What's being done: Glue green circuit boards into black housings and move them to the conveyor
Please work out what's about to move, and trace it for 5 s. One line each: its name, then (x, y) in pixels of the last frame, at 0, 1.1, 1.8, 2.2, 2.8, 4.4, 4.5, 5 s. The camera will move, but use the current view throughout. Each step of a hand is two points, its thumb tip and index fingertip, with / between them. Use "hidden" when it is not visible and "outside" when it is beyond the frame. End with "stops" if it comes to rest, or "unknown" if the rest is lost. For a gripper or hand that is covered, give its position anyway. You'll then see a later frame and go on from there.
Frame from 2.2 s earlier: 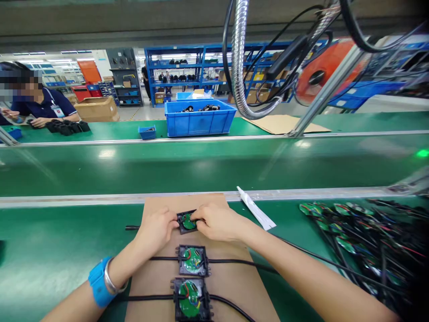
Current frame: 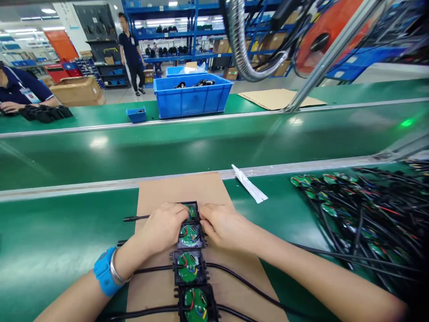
bunch of black housings with boards and cables: (189, 266) (189, 266) (189, 266) (187, 268) (187, 232) (116, 156) stops
left hand: (181, 220)/(188, 220) (179, 222)/(193, 211) (169, 226)/(182, 213) outside/(136, 320) (151, 257)/(146, 243) outside outside outside
right hand: (205, 220)/(203, 224) (203, 212)/(202, 214) (207, 219)/(201, 213) outside/(241, 307) (237, 245)/(232, 231) outside/(32, 316) outside outside

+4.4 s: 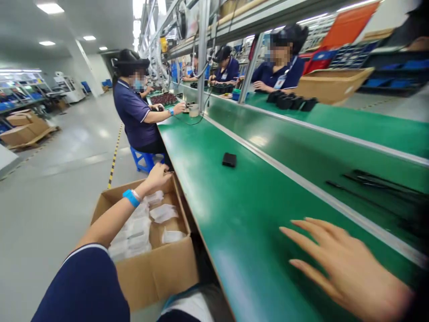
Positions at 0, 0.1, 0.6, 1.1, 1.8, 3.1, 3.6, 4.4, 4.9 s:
white foam wrapping pack: (163, 213) (163, 213) (163, 213) (168, 221) (164, 200) (363, 258) outside outside outside
white foam wrapping pack: (154, 198) (154, 198) (157, 196) (164, 214) (167, 191) (286, 200) (286, 200) (276, 191) (304, 207)
left hand: (175, 178)/(175, 171) (159, 195)/(159, 189) (159, 206)/(159, 200) (175, 245)/(177, 216) (156, 212)/(163, 194) (313, 241)/(298, 232) (417, 310)/(364, 248) (271, 206)/(282, 205) (265, 178)/(265, 184)
right hand: (267, 247)/(259, 229) (240, 238)/(230, 223) (198, 227)/(194, 208) (198, 226)/(194, 208) (200, 227)/(197, 207) outside unknown

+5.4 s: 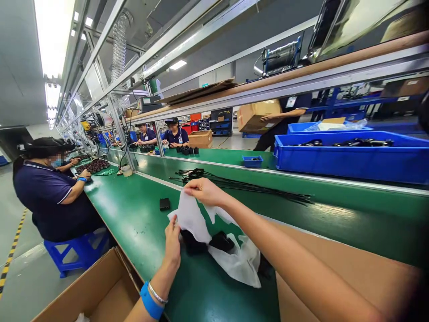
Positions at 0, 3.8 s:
white foam wrapping pack: (238, 262) (207, 291)
white foam wrapping pack: (192, 215) (253, 245)
left hand: (177, 222)/(175, 216) (149, 224)/(144, 220)
right hand: (181, 191)/(184, 194) (210, 231)/(211, 233)

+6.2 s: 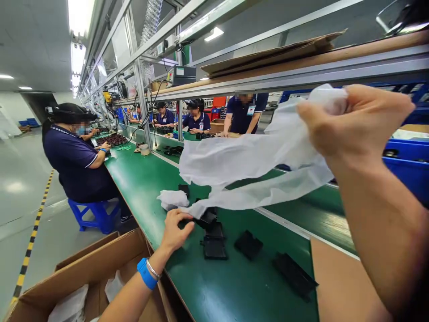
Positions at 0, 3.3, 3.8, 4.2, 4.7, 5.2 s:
black plastic housing: (295, 274) (295, 274) (295, 274) (295, 274) (251, 247) (260, 259)
black plastic housing: (249, 244) (249, 244) (249, 244) (249, 244) (246, 245) (253, 254)

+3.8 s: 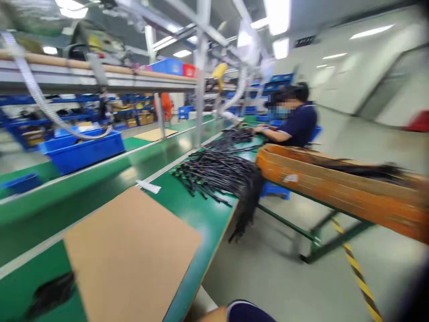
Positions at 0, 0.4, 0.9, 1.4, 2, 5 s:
black plastic housing: (52, 293) (52, 293) outside outside outside hidden
row of black plastic housings: hidden outside outside outside outside (122, 253)

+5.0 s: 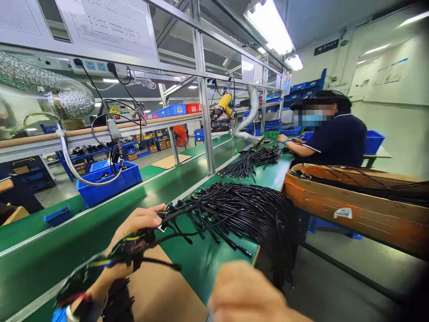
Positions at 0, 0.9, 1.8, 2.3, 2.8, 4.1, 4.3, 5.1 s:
round green circuit board with cables: (144, 237) (100, 226) (113, 269) (115, 265) (106, 258) stops
round green circuit board with cables: (124, 250) (93, 252) (116, 296) (106, 276) stops
round green circuit board with cables: (97, 267) (81, 289) outside outside outside (111, 289) (114, 293) (112, 294)
round green circuit board with cables: (75, 284) outside outside outside outside outside outside outside
left hand: (150, 236)/(161, 224) (111, 250)/(134, 217) outside (74, 306)/outside (87, 308)/(88, 300) (82, 319)/outside outside outside
right hand: (213, 301)/(192, 290) (141, 210)/(137, 214) (187, 228)/(179, 220) (117, 278)/(121, 265) (118, 274)/(123, 269) (127, 280)/(122, 277) (131, 280)/(127, 284) outside

